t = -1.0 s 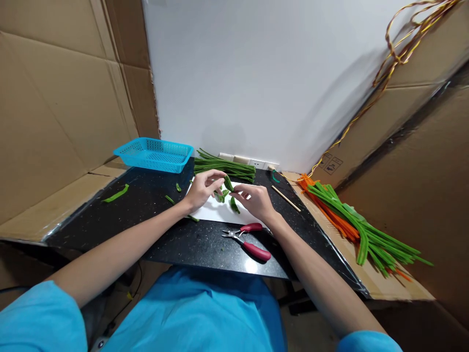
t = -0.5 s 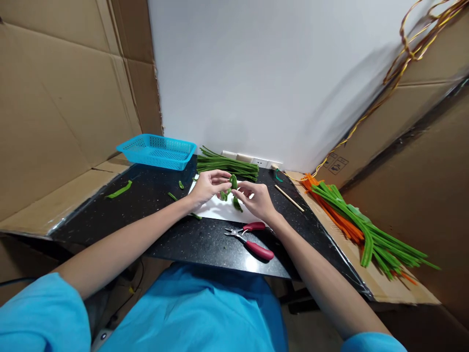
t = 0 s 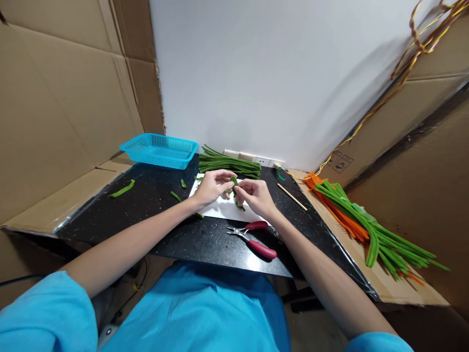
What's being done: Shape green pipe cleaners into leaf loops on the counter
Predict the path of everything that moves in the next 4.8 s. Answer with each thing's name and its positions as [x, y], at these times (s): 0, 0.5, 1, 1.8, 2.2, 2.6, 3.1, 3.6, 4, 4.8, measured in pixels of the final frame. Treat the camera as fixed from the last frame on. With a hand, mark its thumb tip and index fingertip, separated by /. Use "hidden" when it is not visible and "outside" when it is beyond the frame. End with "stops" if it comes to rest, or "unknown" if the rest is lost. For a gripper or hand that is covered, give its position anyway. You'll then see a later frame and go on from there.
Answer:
left hand: [236, 185]/[237, 177] [234, 186]/[239, 179] [233, 184]/[236, 181] [231, 186]/[236, 184] [234, 191]/[238, 183] [235, 190]/[237, 179] [237, 189]/[238, 183] [231, 176]/[229, 176] [230, 179]/[231, 174] [234, 172]/[227, 183]
right hand: [232, 188]/[234, 194] [233, 187]/[235, 195] [234, 191]/[237, 197] [233, 193]/[233, 198] [234, 192]/[236, 197] [235, 191]/[238, 197] [234, 191]/[237, 196] [231, 189]/[233, 196] [237, 187]/[233, 196] [242, 183]/[241, 195]

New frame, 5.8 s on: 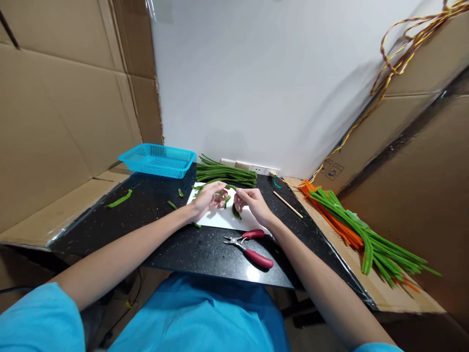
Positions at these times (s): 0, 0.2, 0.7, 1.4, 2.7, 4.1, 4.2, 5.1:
green pipe cleaner leaf: [231, 188] [229, 192] [229, 193] [235, 197] [234, 197] [229, 188] [228, 188] [232, 193]
left hand: [229, 184]/[227, 189] [233, 197]/[233, 195] [233, 197]/[228, 205] [238, 195]/[230, 205] [237, 200]/[223, 206] [227, 181]/[221, 191] [226, 179]/[219, 190] [233, 189]/[234, 199]
right hand: [236, 189]/[235, 204] [234, 190]/[239, 208] [231, 193]/[240, 203] [237, 189]/[245, 203] [232, 194]/[244, 207] [239, 191]/[237, 190] [240, 192]/[236, 191] [245, 189]/[240, 190]

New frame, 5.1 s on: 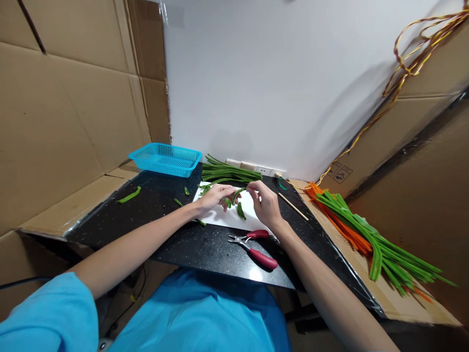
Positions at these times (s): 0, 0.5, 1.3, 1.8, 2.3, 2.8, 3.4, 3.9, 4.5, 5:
green pipe cleaner leaf: [237, 193] [233, 196] [233, 194] [231, 197] [230, 198] [225, 189] stops
short green pipe cleaner: [192, 216] [192, 216] [192, 216] [192, 216] [192, 216] [192, 216] [192, 216] [192, 216] [199, 203] [205, 204]
left hand: [238, 188]/[240, 199] [240, 192]/[236, 198] [239, 196]/[236, 196] [237, 200]/[235, 200] [235, 201]/[233, 199] [206, 210]/[208, 205] [186, 190]/[188, 185] [195, 195]/[192, 197] [196, 208]/[194, 203] [195, 206]/[193, 200]
right hand: [250, 189]/[246, 190] [238, 195]/[238, 196] [239, 194]/[238, 201] [239, 195]/[239, 200] [235, 199]/[238, 202] [246, 190]/[242, 188] [246, 196]/[242, 196] [244, 199]/[240, 199] [245, 199]/[241, 202] [246, 198]/[244, 202]

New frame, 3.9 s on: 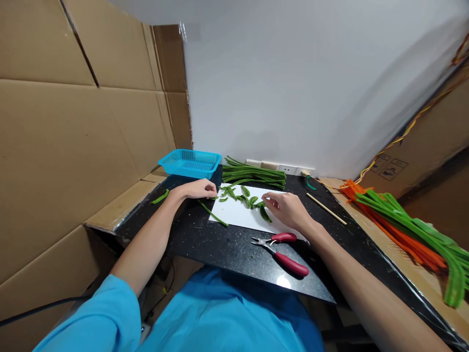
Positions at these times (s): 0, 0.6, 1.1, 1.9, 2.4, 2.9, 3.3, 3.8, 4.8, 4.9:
red-handled pliers: [281, 251] [281, 251] [281, 251] [280, 256] [296, 225] [342, 161] [318, 170] [316, 179] [301, 182] [297, 182]
short green pipe cleaner: [213, 214] [220, 205] [226, 206] [233, 179] [249, 197] [248, 197] [279, 225] [264, 207] [254, 187] [248, 189]
bunch of green pipe cleaner leaves: [240, 198] [240, 198] [240, 198] [240, 198] [246, 202] [216, 188] [207, 188] stops
left hand: [216, 197]/[213, 199] [217, 209]/[215, 205] [217, 208]/[214, 202] [232, 180]/[230, 181] [244, 199]/[245, 201] [245, 200]/[243, 202] [266, 221]/[267, 223] [256, 210]/[253, 209] [259, 189]/[258, 193] [254, 185]/[254, 190]
right hand: [266, 200]/[261, 201] [267, 201]/[264, 203] [268, 199]/[267, 203] [281, 250]/[275, 241] [295, 217]/[296, 217] [342, 152]/[340, 144] [310, 166]/[311, 169] [309, 175]/[307, 177] [304, 170]/[296, 175] [298, 173]/[294, 177]

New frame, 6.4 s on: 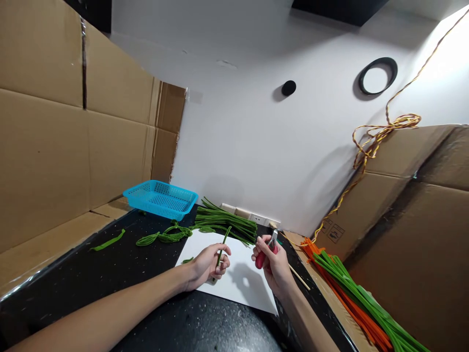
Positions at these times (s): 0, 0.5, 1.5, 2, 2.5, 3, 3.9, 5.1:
red-handled pliers: [267, 251] [259, 251] [254, 265] [259, 262] [257, 255] [256, 252] [249, 255] [246, 256]
short green pipe cleaner: [222, 247] [231, 245] [238, 257] [239, 260] [240, 260] [235, 263] [229, 276] [228, 280]
left hand: [227, 250]/[228, 253] [233, 245]/[226, 247] [246, 255]/[239, 260] [247, 261]/[243, 244] [238, 241]/[240, 259] [240, 248]/[237, 268] [241, 254]/[233, 276] [242, 254]/[231, 285]
right hand: [257, 238]/[262, 244] [250, 244]/[252, 246] [245, 257]/[236, 249] [244, 252]/[239, 255] [240, 247]/[243, 258] [238, 248]/[239, 254] [239, 260]/[235, 264] [237, 262]/[234, 265]

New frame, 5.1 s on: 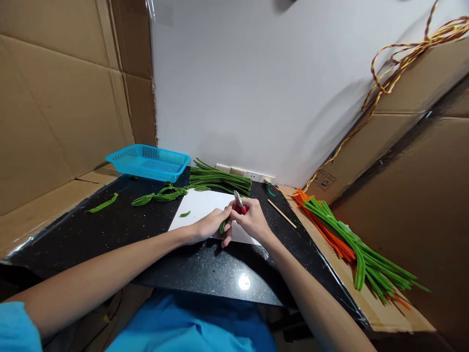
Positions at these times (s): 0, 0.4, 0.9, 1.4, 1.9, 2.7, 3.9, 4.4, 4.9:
red-handled pliers: [240, 205] [241, 206] [242, 205] [244, 202] [243, 203] [248, 201] [252, 199] stops
short green pipe cleaner: [224, 225] [223, 226] [227, 224] [222, 219] [224, 220] [227, 212] [233, 203] [233, 205] [233, 207]
left hand: [235, 202]/[226, 229] [236, 203]/[225, 233] [236, 201]/[229, 229] [234, 200]/[229, 221] stops
right hand: [232, 210]/[229, 213] [232, 211]/[228, 214] [233, 210]/[229, 213] [230, 207]/[231, 206] [230, 203]/[231, 206] [235, 199]/[237, 204] [238, 200]/[238, 199] [239, 199]/[239, 201] [239, 200]/[241, 203]

